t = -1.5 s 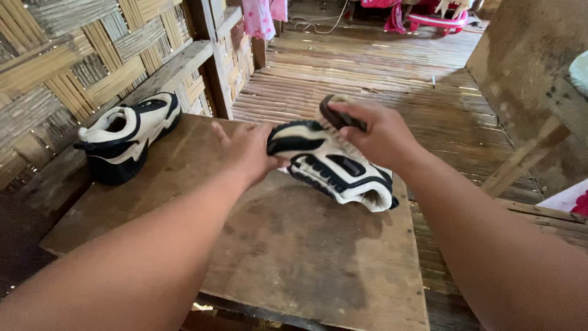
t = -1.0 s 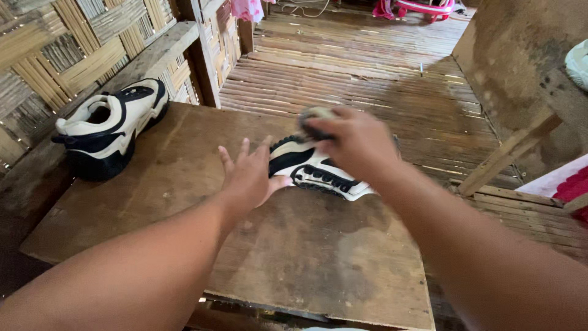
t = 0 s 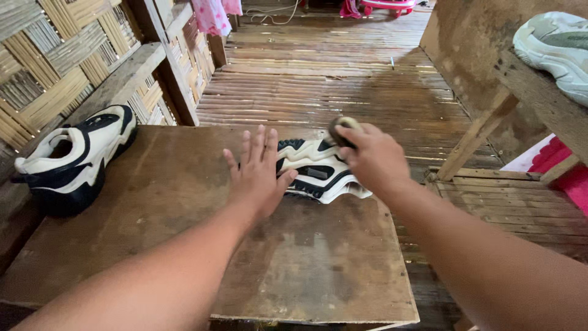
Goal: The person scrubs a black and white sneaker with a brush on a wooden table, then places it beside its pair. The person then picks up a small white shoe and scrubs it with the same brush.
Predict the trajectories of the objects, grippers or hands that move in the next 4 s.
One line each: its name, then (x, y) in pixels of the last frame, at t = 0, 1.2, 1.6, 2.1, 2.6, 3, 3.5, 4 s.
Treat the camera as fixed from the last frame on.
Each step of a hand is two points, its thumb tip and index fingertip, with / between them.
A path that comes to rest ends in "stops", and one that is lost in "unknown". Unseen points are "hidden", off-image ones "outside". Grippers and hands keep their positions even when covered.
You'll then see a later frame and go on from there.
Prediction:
wooden scrub brush: (344, 133) (349, 144) (348, 144) (392, 163) (375, 161) (358, 152) (402, 163) (398, 176)
left hand: (295, 171)/(272, 126) (310, 169)/(294, 133) (322, 184)/(295, 131) (324, 193)/(299, 133) (326, 178)/(309, 137) (321, 183)/(309, 138) (324, 177)/(313, 135) (343, 193)/(328, 144)
right hand: (341, 151)/(342, 131) (355, 164)/(342, 145) (354, 165)/(340, 147) (387, 175)/(378, 155) (380, 183)/(372, 159) (364, 176)/(358, 150) (393, 178)/(392, 152) (401, 195)/(392, 175)

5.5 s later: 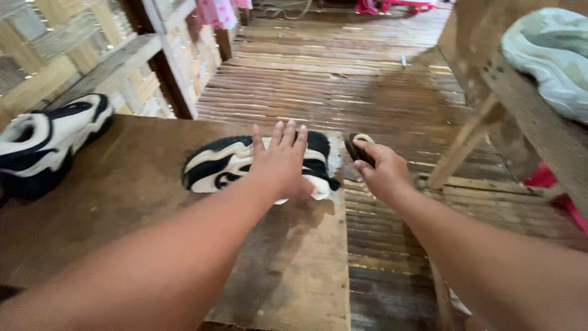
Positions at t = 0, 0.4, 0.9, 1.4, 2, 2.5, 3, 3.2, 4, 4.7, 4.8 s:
black and white sneaker: (257, 165) (265, 161) (287, 135) (296, 106) (271, 108) (237, 107) (204, 119) (204, 121) (205, 152) (222, 164) (221, 162)
wooden scrub brush: (360, 154) (371, 150) (368, 113) (366, 76) (298, 36) (282, 90) (261, 123) (234, 105) (274, 137) (278, 134) (284, 130)
left hand: (312, 194)/(301, 127) (314, 182)/(313, 115) (305, 128)/(306, 65) (331, 113)/(301, 14) (296, 78)/(274, 14) (235, 69)/(218, 16) (192, 87)/(167, 49) (191, 95)/(157, 56) (160, 143)/(137, 126) (186, 166)/(141, 141) (198, 166)/(151, 138)
right hand: (353, 164)/(355, 141) (367, 155)/(369, 130) (360, 118)/(360, 87) (361, 73)/(365, 39) (302, 53)/(294, 6) (278, 94)/(273, 61) (260, 140)/(256, 114) (235, 121)/(230, 91) (271, 146)/(271, 122) (276, 144)/(276, 118) (280, 143)/(283, 118)

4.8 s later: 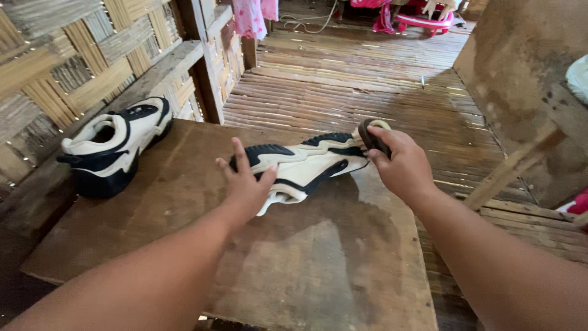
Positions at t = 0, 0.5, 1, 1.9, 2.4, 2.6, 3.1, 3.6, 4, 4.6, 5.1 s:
black and white sneaker: (299, 166) (316, 156) (312, 155) (317, 156) (322, 154) (320, 154) (320, 156) (319, 149) (306, 146) (331, 149) (340, 157)
wooden scrub brush: (373, 139) (309, 158) (368, 131) (366, 120) (407, 133) (376, 119) (398, 126) (406, 144) (426, 149) (419, 147) (432, 135)
left hand: (278, 169)/(231, 139) (310, 193)/(277, 130) (298, 183)/(294, 132) (301, 185)/(309, 137) (308, 190)/(304, 137) (347, 193)/(315, 130) (356, 190)/(338, 125) (354, 167)/(333, 120) (362, 143)/(361, 119) (372, 152)/(380, 121) (384, 153)/(383, 114)
right hand: (368, 151)/(372, 126) (319, 183)/(304, 160) (360, 151)/(358, 128) (367, 136)/(365, 115) (402, 142)/(407, 122) (372, 131)/(375, 108) (390, 135)/(392, 113) (400, 151)/(401, 130) (422, 158)/(425, 135) (419, 161)/(421, 137) (429, 151)/(438, 119)

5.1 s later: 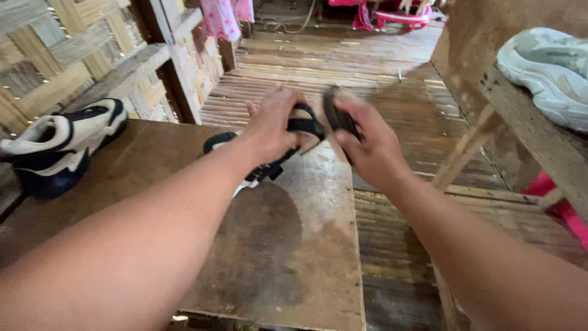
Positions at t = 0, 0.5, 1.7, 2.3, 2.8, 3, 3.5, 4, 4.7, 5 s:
black and white sneaker: (265, 149) (274, 154) (317, 131) (250, 145) (225, 176) (225, 185) (236, 180) (231, 177) (219, 179) (221, 177)
wooden scrub brush: (339, 121) (346, 130) (383, 85) (242, 91) (252, 141) (212, 156) (287, 150) (298, 139) (267, 151) (285, 161)
left hand: (307, 143)/(303, 105) (316, 153)/(312, 113) (333, 101)/(319, 59) (219, 129)/(202, 86) (174, 188)/(146, 156) (183, 205)/(162, 170) (196, 210)/(166, 158) (198, 184)/(169, 160) (202, 179)/(195, 158) (214, 151)/(222, 141)
right hand: (340, 137)/(342, 106) (347, 151)/(349, 121) (381, 90)/(388, 54) (246, 112)/(236, 76) (255, 157)/(250, 133) (223, 177)/(204, 153) (288, 164)/(282, 139) (292, 147)/(292, 124) (266, 160)/(262, 136) (283, 173)/(281, 151)

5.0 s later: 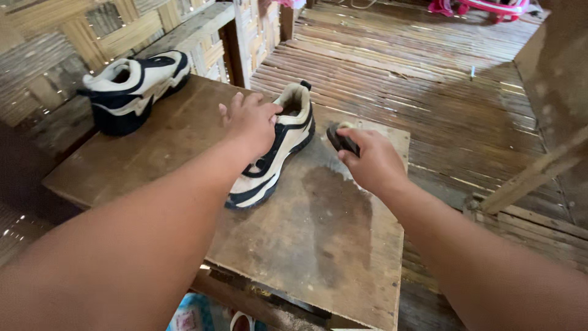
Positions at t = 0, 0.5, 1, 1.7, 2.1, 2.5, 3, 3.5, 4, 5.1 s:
black and white sneaker: (274, 147) (264, 150) (305, 148) (323, 139) (321, 138) (331, 139) (328, 135) (324, 134) (324, 138) (320, 150)
wooden scrub brush: (343, 143) (335, 156) (335, 95) (369, 140) (366, 144) (371, 128) (387, 132) (407, 146) (406, 152) (402, 175)
left hand: (273, 120)/(281, 111) (276, 118)/(280, 117) (304, 107)/(299, 108) (325, 97)/(317, 104) (324, 97)/(317, 104) (334, 101)/(326, 108) (326, 117)/(332, 122) (313, 138)/(331, 112) (325, 143)/(337, 112) (313, 168)/(314, 128)
right hand: (340, 154)/(341, 131) (332, 173)/(330, 144) (328, 118)/(331, 81) (373, 155)/(363, 137) (366, 160)/(359, 137) (362, 151)/(365, 119) (378, 151)/(381, 124) (406, 166)/(403, 136) (407, 175)/(400, 143) (398, 199)/(395, 169)

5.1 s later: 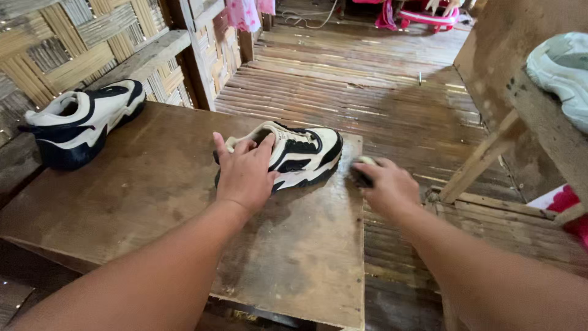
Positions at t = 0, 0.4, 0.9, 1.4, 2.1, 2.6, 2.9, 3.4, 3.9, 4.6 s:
black and white sneaker: (280, 158) (291, 162) (289, 164) (290, 164) (287, 162) (292, 161) (289, 160) (296, 146) (287, 150) (290, 151)
wooden scrub brush: (363, 173) (341, 161) (350, 154) (373, 153) (334, 127) (367, 138) (351, 141) (376, 128) (329, 129) (351, 133)
left hand: (276, 176)/(272, 137) (276, 185)/(275, 156) (280, 180)/(283, 152) (276, 181)/(282, 161) (277, 183)/(283, 159) (280, 180)/(280, 146) (282, 177)/(285, 135) (270, 158)/(287, 133) (273, 176)/(284, 153) (274, 175)/(284, 156)
right hand: (362, 197)/(357, 168) (336, 184)/(334, 151) (343, 174)/(344, 140) (364, 169)/(366, 142) (332, 144)/(332, 120) (357, 150)/(364, 125) (348, 162)/(349, 135) (364, 135)/(375, 109) (332, 151)/(323, 128) (350, 151)/(343, 129)

